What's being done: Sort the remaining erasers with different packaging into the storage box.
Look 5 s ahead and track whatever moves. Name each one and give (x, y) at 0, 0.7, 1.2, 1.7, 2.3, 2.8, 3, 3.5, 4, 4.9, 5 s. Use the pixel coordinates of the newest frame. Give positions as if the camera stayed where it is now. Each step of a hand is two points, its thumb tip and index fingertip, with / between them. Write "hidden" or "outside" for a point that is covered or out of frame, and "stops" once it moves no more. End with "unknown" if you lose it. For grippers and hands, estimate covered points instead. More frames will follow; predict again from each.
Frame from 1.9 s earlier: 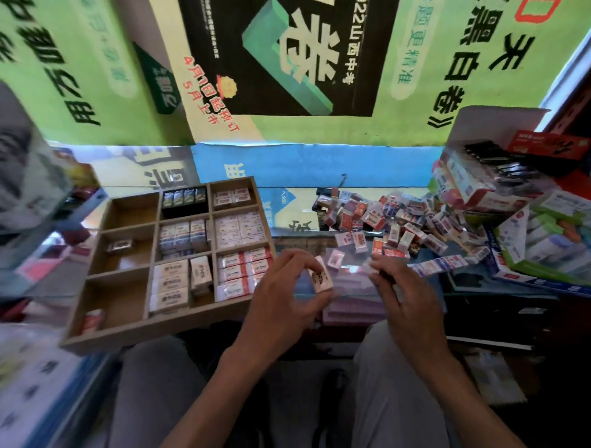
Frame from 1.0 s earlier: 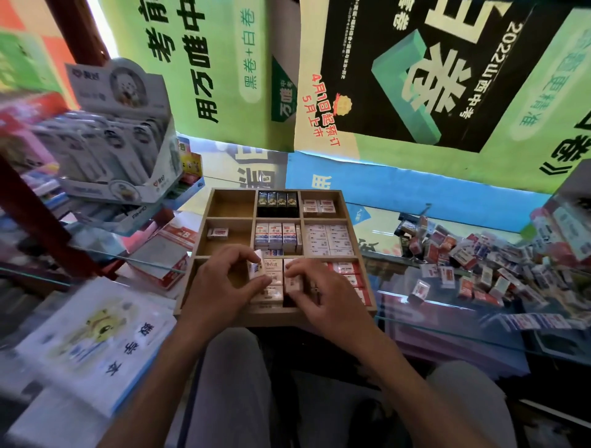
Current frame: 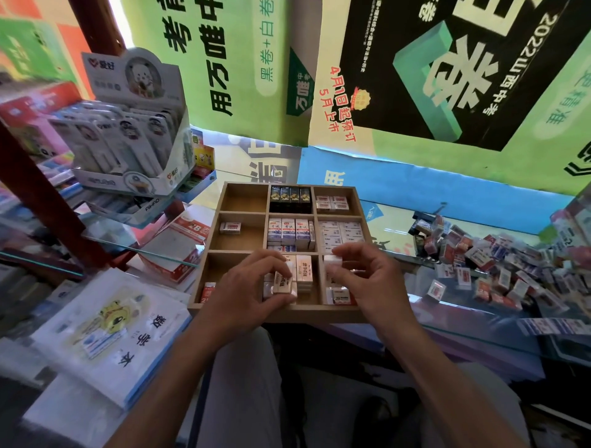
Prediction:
beige eraser with black lettering: (283, 281) (283, 282) (283, 283) (284, 282) (311, 270) (345, 255) (339, 255) (309, 259) (279, 258) (278, 230) (276, 230)
small white eraser: (332, 262) hidden hidden hidden hidden (318, 274) stops
left hand: (295, 299)/(293, 277) (293, 300)/(291, 277) (293, 299)/(291, 272) (295, 299)/(291, 273) (315, 292)/(304, 269) (293, 299)/(295, 289) (293, 311)/(294, 298) (232, 261)/(231, 241) (213, 257)/(215, 238) (234, 235)/(237, 222) (235, 236)/(237, 222)
right hand: (328, 266)/(333, 254) (309, 253)/(307, 254) (317, 261)/(314, 264) (317, 274)/(314, 271) (308, 295)/(309, 260) (342, 257)/(332, 247) (336, 257)/(327, 246) (305, 275)/(308, 250) (279, 250)/(279, 231) (279, 234)/(289, 210) (278, 236)/(286, 216)

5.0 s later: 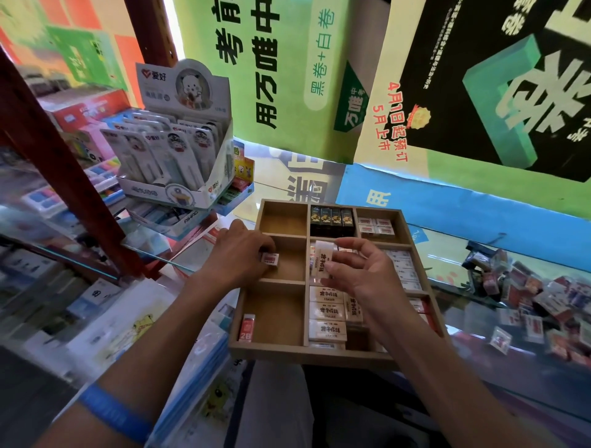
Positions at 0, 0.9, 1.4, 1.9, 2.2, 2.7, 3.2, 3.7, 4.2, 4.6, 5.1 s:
beige eraser with black lettering: (322, 260) (263, 253) (274, 254) stops
small eraser with red-framed barcode: (270, 259) (238, 254) (264, 251) (373, 245) (392, 232) (375, 233) (379, 232) (406, 253) (451, 285) stops
left hand: (273, 258)/(276, 242) (245, 261)/(244, 244) (265, 257)/(261, 240) (345, 267)/(343, 245) (344, 266)/(341, 249) (343, 267)/(341, 249) (342, 268)/(339, 250) (342, 267)/(340, 248) (342, 257)/(339, 250) (352, 271)/(343, 256) (390, 317)/(371, 294)
right hand: (325, 266)/(334, 244) (266, 255)/(267, 259) (303, 243)/(290, 239) (364, 243)/(367, 238) (381, 234)/(383, 228) (365, 227)/(367, 225) (365, 231)/(364, 229) (363, 227)/(374, 243) (394, 254)/(390, 260) (413, 296)/(405, 291) (461, 336)/(453, 340)

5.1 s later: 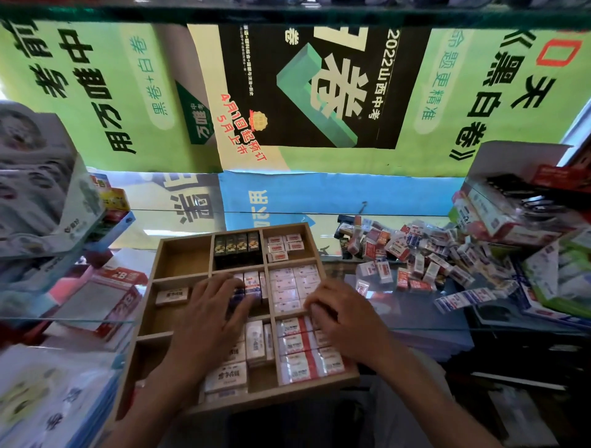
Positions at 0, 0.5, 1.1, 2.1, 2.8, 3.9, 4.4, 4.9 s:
red and white eraser: hidden hidden hidden (335, 256) (316, 305) (298, 292) (292, 297) (292, 297)
left hand: (253, 299)/(245, 284) (256, 301)/(248, 285) (251, 300)/(247, 284) (236, 289)/(238, 282) (236, 291)/(237, 281) (252, 261)/(241, 238) (254, 266)/(241, 237) (254, 265)/(243, 237)
right hand: (314, 295)/(309, 302) (335, 254)/(343, 239) (337, 253)/(335, 254) (338, 259)/(335, 251) (319, 316)/(315, 302) (304, 300)/(306, 294) (336, 273)/(328, 270) (369, 235)/(367, 244)

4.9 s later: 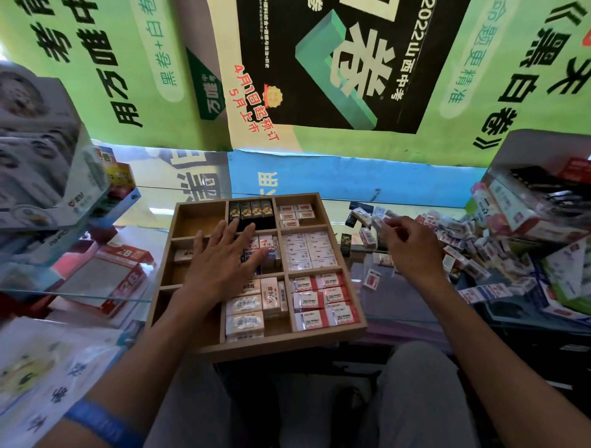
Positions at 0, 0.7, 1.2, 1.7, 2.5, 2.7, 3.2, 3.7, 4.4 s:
red and white eraser: (380, 224) (330, 280) (333, 286) (332, 285) (331, 282) (332, 283) (334, 284) (332, 283) (328, 280)
right hand: (385, 223)/(382, 233) (329, 276)/(325, 270) (324, 298)/(312, 290) (318, 297)/(311, 288) (318, 291)/(313, 285) (321, 297)/(312, 291) (323, 296)/(308, 274) (317, 337)/(302, 274) (316, 343)/(315, 303)

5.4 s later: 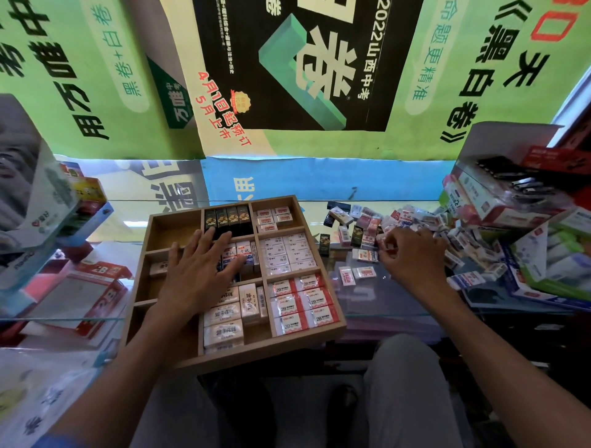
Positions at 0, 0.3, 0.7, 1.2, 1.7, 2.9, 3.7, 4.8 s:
red and white eraser: (384, 240) (348, 245) (292, 291) (316, 298) stops
blue and white eraser: (440, 287) (440, 287) (440, 287) hidden hidden hidden (412, 284) (319, 265)
left hand: (242, 256)/(227, 227) (242, 256)/(227, 227) (240, 256)/(227, 227) (243, 256)/(227, 228) (242, 257)/(227, 229) (242, 257)/(227, 229) (241, 257)/(227, 229) (213, 264)/(220, 252)
right hand: (384, 249)/(390, 241) (342, 259)/(345, 247) (295, 293)/(283, 293) (426, 285)/(419, 267) (412, 269)/(407, 256) (419, 294)/(414, 286) (395, 310)/(384, 286) (315, 258)/(317, 234)

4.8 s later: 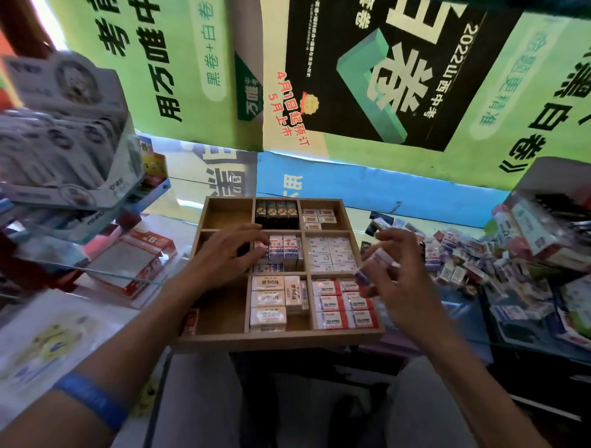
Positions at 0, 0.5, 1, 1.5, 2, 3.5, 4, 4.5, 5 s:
blue and white eraser: (374, 268) (281, 248) (268, 268) stops
blue and white eraser: (508, 313) (508, 313) (508, 313) (508, 313) (508, 314) (280, 261) (275, 264) hidden hidden
small white eraser with barcode: hidden hidden hidden hidden hidden hidden hidden (432, 249) (342, 226)
left hand: (261, 251)/(268, 241) (257, 247)/(263, 242) (251, 245)/(261, 243) (266, 248)/(262, 240) (283, 250)/(279, 232) (275, 249)/(269, 231) (272, 248)/(272, 228) (269, 242)/(270, 229) (260, 241)/(268, 229)
right hand: (366, 261)/(374, 239) (281, 261)/(274, 236) (271, 255)/(273, 256) (285, 260)/(285, 265) (495, 313)/(522, 306) (318, 266)/(300, 255) (414, 260)/(433, 260) (425, 258)/(438, 247) (342, 231)/(343, 224)

